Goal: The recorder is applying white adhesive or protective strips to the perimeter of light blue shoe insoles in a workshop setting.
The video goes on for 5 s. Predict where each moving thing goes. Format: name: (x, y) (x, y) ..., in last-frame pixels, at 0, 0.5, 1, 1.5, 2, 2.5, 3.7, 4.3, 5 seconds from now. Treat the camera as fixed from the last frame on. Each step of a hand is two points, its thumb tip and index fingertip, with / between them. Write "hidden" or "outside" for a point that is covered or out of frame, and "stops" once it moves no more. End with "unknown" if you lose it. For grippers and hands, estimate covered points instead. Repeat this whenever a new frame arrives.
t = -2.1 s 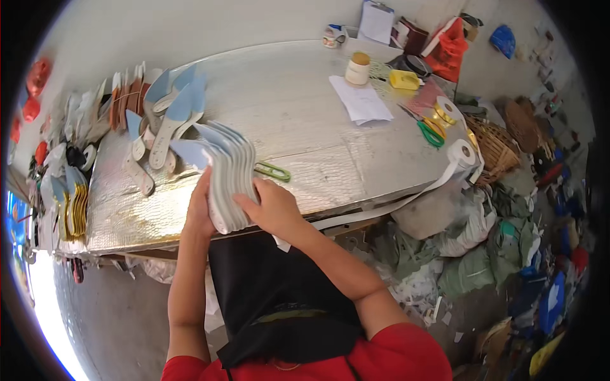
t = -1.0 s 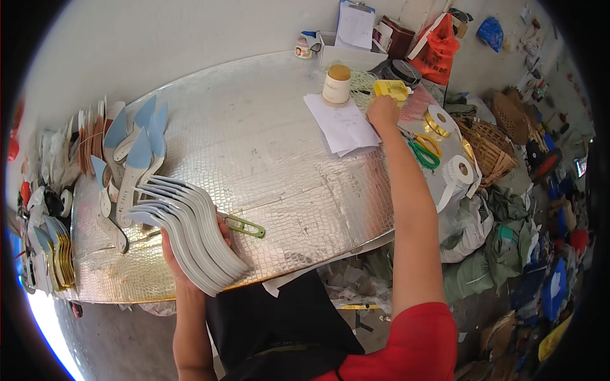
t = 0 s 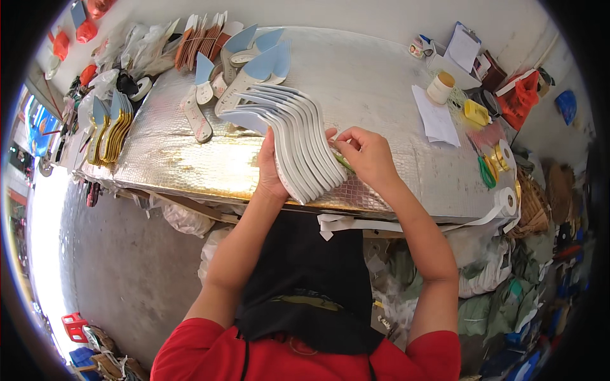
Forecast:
stack of white-edged blue insoles: (297, 141) (296, 139) (293, 161) (280, 197) (283, 190) (301, 222) (136, 134) stops
thin rubber band: (333, 141) (353, 144) (323, 202) (362, 223) (349, 257) hidden hidden hidden hidden
white adhesive strip from a roll: (386, 226) (386, 226) (386, 226) (386, 226) (386, 226) hidden (394, 226) (409, 245) (388, 238)
crumpled white paper scrap: (329, 225) (329, 225) hidden hidden hidden hidden (326, 225) (335, 255) (329, 271)
left hand: (265, 125)/(315, 119) (264, 123)/(311, 117) (314, 163)/(308, 143) (252, 170)/(337, 189) (246, 177)/(303, 167) (312, 256)/(316, 221) (236, 196)/(231, 179) (327, 250)/(331, 230) (300, 238)/(303, 249)
right hand: (341, 146)/(342, 147) (377, 136)/(382, 162) (329, 245)/(300, 238) (403, 212)/(387, 201) (308, 294)/(357, 208) (285, 269)/(300, 214) (337, 232)/(336, 224) (343, 240)/(339, 242) (313, 247)/(315, 238)

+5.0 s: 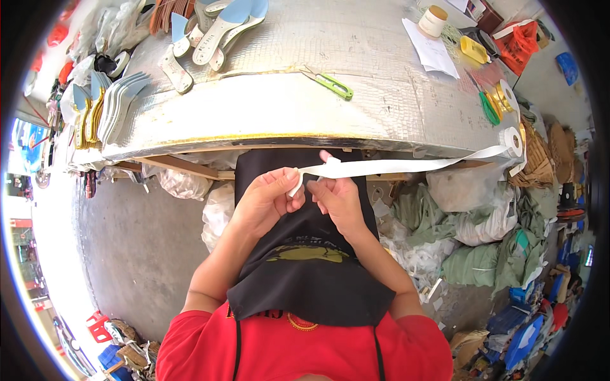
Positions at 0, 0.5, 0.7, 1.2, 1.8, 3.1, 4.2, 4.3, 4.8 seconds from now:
white adhesive strip from a roll: (391, 167) (381, 161) (388, 172) (430, 178) (443, 165) (416, 177) (410, 180) (410, 182) (416, 179)
blue-toed white insole: (219, 29) (219, 29) (219, 29) (232, 19) (295, 113) (303, 168) (278, 150) (282, 149) (301, 169)
crumpled white paper scrap: (330, 210) (327, 223) stops
left hand: (292, 171)/(297, 184) (282, 166)/(286, 178) (292, 173)/(291, 189) (225, 25)/(211, 23) (294, 103)/(297, 95) (300, 134)/(316, 131) (277, 138)/(297, 143) (282, 137)/(298, 143) (315, 159)/(323, 174)
right hand: (310, 183)/(312, 175) (332, 194)/(333, 164) (314, 189)/(297, 170) (352, 185)/(344, 191) (363, 130)/(355, 128) (322, 174)/(316, 172) (327, 181)/(325, 181) (320, 191)/(318, 188) (319, 142)/(314, 146)

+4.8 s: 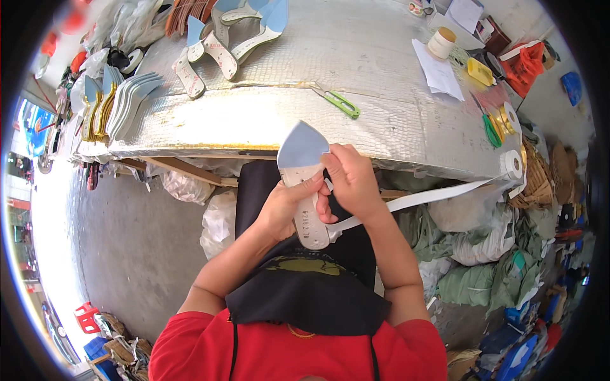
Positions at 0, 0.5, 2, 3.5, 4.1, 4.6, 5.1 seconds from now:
white adhesive strip from a roll: (415, 199) (410, 196) (440, 192) (422, 162) (402, 161) (414, 164) (393, 179)
blue-toed white insole: (305, 183) (306, 176) (293, 185) (276, 180) (280, 192) (273, 185) (271, 185)
left hand: (319, 175)/(326, 190) (317, 181)/(322, 185) (291, 194)/(288, 186) (276, 134)/(297, 139) (275, 141)/(298, 148) (263, 139)/(284, 144) (260, 139)/(283, 145)
right hand: (324, 159)/(319, 162) (317, 172)/(315, 174) (335, 173)/(332, 165) (344, 163)/(350, 154) (325, 166)/(326, 159) (376, 169)/(373, 167) (442, 191)/(447, 181)

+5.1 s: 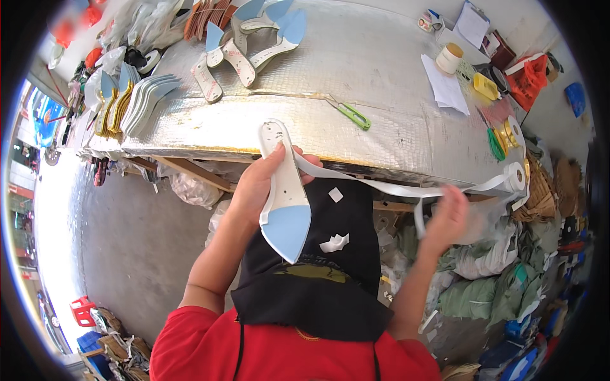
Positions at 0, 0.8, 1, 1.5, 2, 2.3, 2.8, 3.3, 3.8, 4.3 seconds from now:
white adhesive strip from a roll: (400, 190) (405, 213) (405, 211) (424, 192) (337, 129) (315, 118) (353, 132) (364, 142) stops
green thread snips: (351, 114) (351, 114) (351, 114) (351, 114) (346, 101) (328, 122) (288, 170) (298, 145) hidden hidden
blue-toed white insole: (285, 189) (280, 187) (285, 185) (278, 170) (253, 137) (256, 135) (253, 136) (254, 136) (274, 169) (310, 224)
left hand: (277, 144)/(299, 151) (279, 142)/(293, 151) (279, 140)/(292, 147) (259, 132)/(285, 149) (234, 106)/(256, 118) (230, 108)/(251, 115) (228, 112)/(249, 121) (224, 110)/(247, 122) (285, 148)/(289, 153) (309, 183)/(312, 176)
right hand: (446, 201)/(451, 192) (310, 204)/(304, 217) (315, 202)/(311, 215) (323, 177)/(326, 186) (349, 105)/(352, 95) (354, 117)/(343, 115) (292, 137)/(282, 146) (298, 124)/(289, 136) (297, 167)/(307, 182) (314, 173)/(318, 186)

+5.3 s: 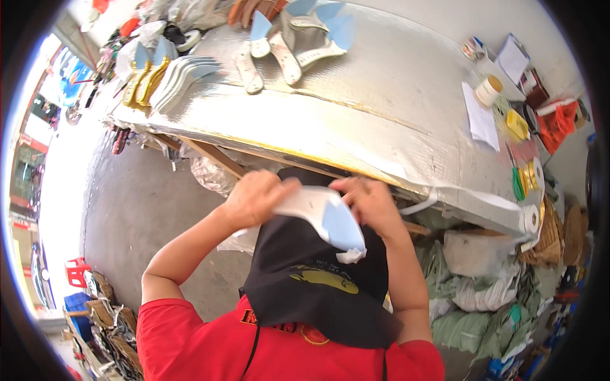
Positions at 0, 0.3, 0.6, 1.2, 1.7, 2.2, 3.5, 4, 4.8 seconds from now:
white adhesive strip from a roll: (424, 189) (405, 174) (407, 179) (427, 200) (408, 182) (451, 180) (436, 230) (429, 229) (427, 224)
green thread snips: hidden hidden hidden (374, 189) (390, 183) (405, 178) hidden (366, 214) hidden
blue-toed white insole: (317, 208) (207, 84) (204, 94) stops
blue-toed white insole: (260, 35) (260, 35) (260, 35) (307, 48) (342, 59) (273, 94) (331, 205) (337, 206) (325, 178)
white insole with red print: (285, 59) (285, 59) (285, 59) (352, 64) (404, 99) stops
blue-toed white insole: (328, 50) (328, 50) (328, 50) (352, 52) (398, 120) stops
blue-toed white insole: (292, 11) (292, 11) (292, 11) (319, 14) (362, 64) stops
blue-toed white insole: (316, 19) (316, 19) (316, 19) (347, 35) (356, 38) (365, 41) stops
left hand: (275, 201)/(287, 179) (211, 108)/(190, 99) (248, 64)/(236, 60) (308, 62)/(308, 63) (332, 77)/(329, 68) (267, 115)/(254, 111) (333, 173)/(348, 181) (343, 178)/(354, 178) (328, 171)/(339, 176)
right hand: (343, 188)/(339, 191) (348, 170)/(358, 148) (354, 176)/(351, 164) (358, 190)/(349, 192) (323, 155)/(321, 147) (385, 174)/(379, 178) (355, 201)/(358, 186) (351, 213)/(344, 222) (345, 224)/(346, 214)

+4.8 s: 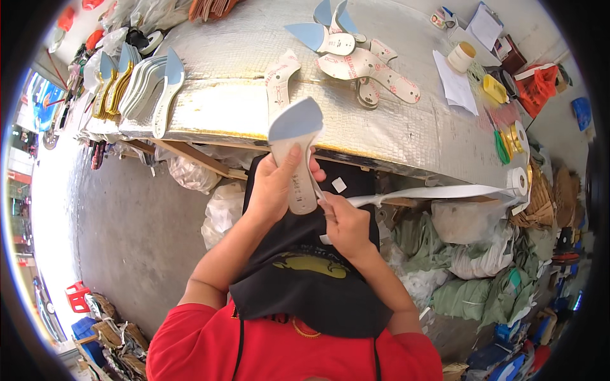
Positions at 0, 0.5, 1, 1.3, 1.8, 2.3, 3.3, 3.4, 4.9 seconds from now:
white adhesive strip from a roll: (410, 193) (415, 212) (413, 211) (408, 208) (384, 206) (419, 194) (413, 188) (414, 181) (414, 181)
green thread snips: hidden hidden (347, 175) (328, 195) (298, 225) (303, 214) (312, 192) (312, 189) (412, 225)
blue-toed white insole: (295, 157) (309, 182) (315, 178) (288, 155) (277, 132) (252, 124) (292, 187) (292, 188) (227, 140)
left hand: (297, 150)/(310, 154) (322, 173)/(330, 189) (325, 182)/(332, 188) (295, 155)/(301, 156) (285, 134)/(294, 134) (262, 119)/(278, 113) (306, 162)/(310, 163) (310, 154)/(316, 152) (212, 106)/(235, 109)
right hand: (324, 203)/(323, 193) (328, 162)/(327, 158) (324, 168)/(324, 170) (316, 207)/(319, 195) (302, 220)/(305, 195) (321, 179)/(311, 178) (316, 186)/(318, 174) (316, 185)/(317, 170) (425, 191)/(418, 197)

